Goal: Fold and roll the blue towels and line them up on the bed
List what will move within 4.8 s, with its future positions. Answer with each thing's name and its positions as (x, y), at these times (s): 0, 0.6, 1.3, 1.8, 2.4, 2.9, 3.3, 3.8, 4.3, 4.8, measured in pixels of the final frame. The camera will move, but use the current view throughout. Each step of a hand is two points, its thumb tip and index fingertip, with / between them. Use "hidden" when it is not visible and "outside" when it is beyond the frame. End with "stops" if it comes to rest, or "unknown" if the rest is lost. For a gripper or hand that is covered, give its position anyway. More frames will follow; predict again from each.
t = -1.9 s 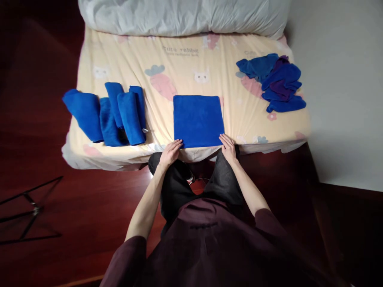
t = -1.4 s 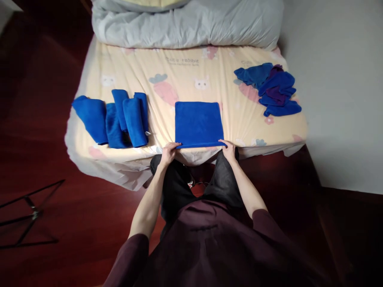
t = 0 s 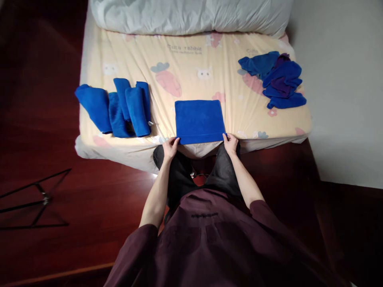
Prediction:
left hand: (178, 138)/(178, 141) (178, 136)/(178, 139) (178, 137)/(177, 138) (177, 137)/(176, 138) (178, 136)/(177, 138) (178, 136)/(176, 138) (179, 136)/(178, 136) (178, 147)/(180, 138) (175, 141)/(179, 138) (174, 140)/(175, 141)
right hand: (223, 133)/(223, 135) (224, 132)/(224, 135) (224, 132)/(224, 135) (225, 132)/(224, 134) (224, 132)/(224, 135) (224, 133)/(224, 136) (224, 134)/(225, 135) (222, 141)/(222, 134) stops

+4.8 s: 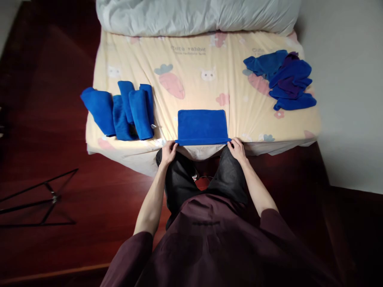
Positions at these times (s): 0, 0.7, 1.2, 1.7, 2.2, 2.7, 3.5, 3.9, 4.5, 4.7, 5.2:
left hand: (177, 144)/(178, 144) (177, 142)/(177, 144) (176, 142)/(179, 143) (181, 143)/(179, 137) (180, 139)/(179, 140) (179, 139)/(178, 139) (180, 140)/(179, 139) (182, 141)/(183, 138) (182, 146)/(180, 135) stops
right hand: (228, 142)/(228, 145) (228, 141)/(227, 139) (229, 139)/(229, 137) (229, 140)/(228, 139) (229, 138)/(230, 139) (230, 135)/(229, 138) (229, 134)/(230, 135) (230, 136)/(228, 136) (223, 145)/(226, 133) (228, 143)/(227, 134) (230, 141)/(226, 133)

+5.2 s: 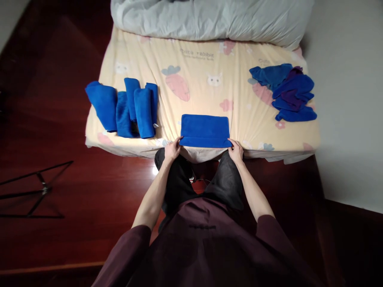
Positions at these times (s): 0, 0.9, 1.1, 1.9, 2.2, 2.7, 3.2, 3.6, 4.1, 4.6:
left hand: (180, 145)/(181, 138) (180, 141)/(179, 141) (181, 142)/(180, 140) (181, 141)/(180, 142) (181, 141)/(180, 144) (181, 143)/(179, 148) (181, 142)/(179, 144) (183, 143)/(185, 138) stops
right hand: (230, 147)/(228, 139) (230, 141)/(230, 145) (230, 142)/(229, 145) (230, 142)/(229, 143) (230, 141)/(229, 144) (229, 142)/(230, 147) (228, 142)/(230, 146) (230, 142)/(228, 138) stops

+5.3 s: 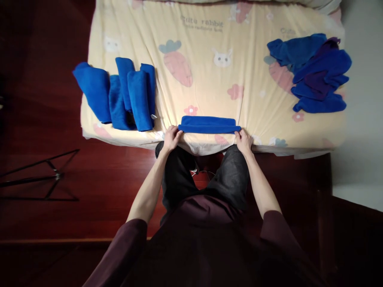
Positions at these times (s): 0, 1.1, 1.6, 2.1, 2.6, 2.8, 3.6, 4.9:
blue towel: (209, 125) (208, 129) (208, 129) (209, 130) (208, 129) (209, 128) (178, 105) (132, 93)
left hand: (183, 130)/(180, 133) (181, 128)/(177, 136) (181, 129)/(179, 136) (180, 144)/(180, 146) (201, 133)/(201, 134) (199, 130)/(197, 133) (178, 98)/(172, 87) (151, 97)/(149, 87)
right hand: (236, 132)/(236, 134) (234, 129)/(237, 139) (234, 129)/(237, 132) (239, 126)/(240, 128) (223, 129)/(223, 117) (226, 133)/(223, 121) (195, 130)/(196, 125) unknown

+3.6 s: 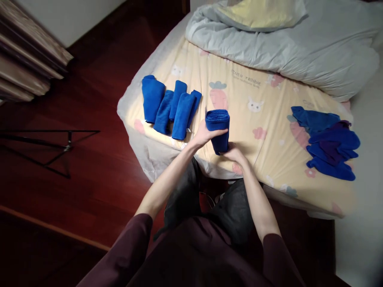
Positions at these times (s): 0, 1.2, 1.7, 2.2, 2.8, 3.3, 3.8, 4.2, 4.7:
blue towel: (218, 132) (196, 115) (202, 110) (205, 107) (197, 105) (192, 111) stops
blue towel: (331, 168) (331, 168) (331, 168) (331, 168) (331, 168) (331, 168) (336, 171) outside (349, 204)
left hand: (228, 130)/(223, 119) (208, 122)/(206, 113) (189, 100)/(176, 69) (213, 120)/(211, 122) (199, 115)/(199, 109) (205, 133)/(207, 127) (231, 206)/(240, 201) (221, 203)/(223, 199) (233, 209)/(231, 191)

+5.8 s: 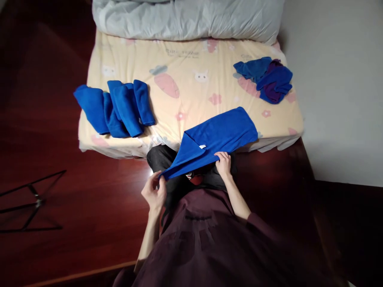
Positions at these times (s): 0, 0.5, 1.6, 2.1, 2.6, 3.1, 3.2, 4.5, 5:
blue towel: (214, 140) (187, 153) (179, 149) (205, 138) (213, 145) (215, 101) (224, 71) (214, 115) (213, 114)
left hand: (163, 176)/(163, 172) (109, 197)/(116, 196) (51, 159)/(53, 156) (92, 131)/(97, 129) (112, 132)/(115, 134) (136, 65)/(137, 68) (121, 37)/(125, 39) (160, 133)/(161, 133) (190, 119)/(188, 111)
right hand: (219, 162)/(213, 157) (237, 156)/(233, 147) (290, 128)/(288, 126) (316, 124)/(313, 121) (308, 129)/(308, 129) (299, 84)/(298, 81) (308, 71)/(309, 66) (263, 128)/(267, 128) (221, 115)/(221, 108)

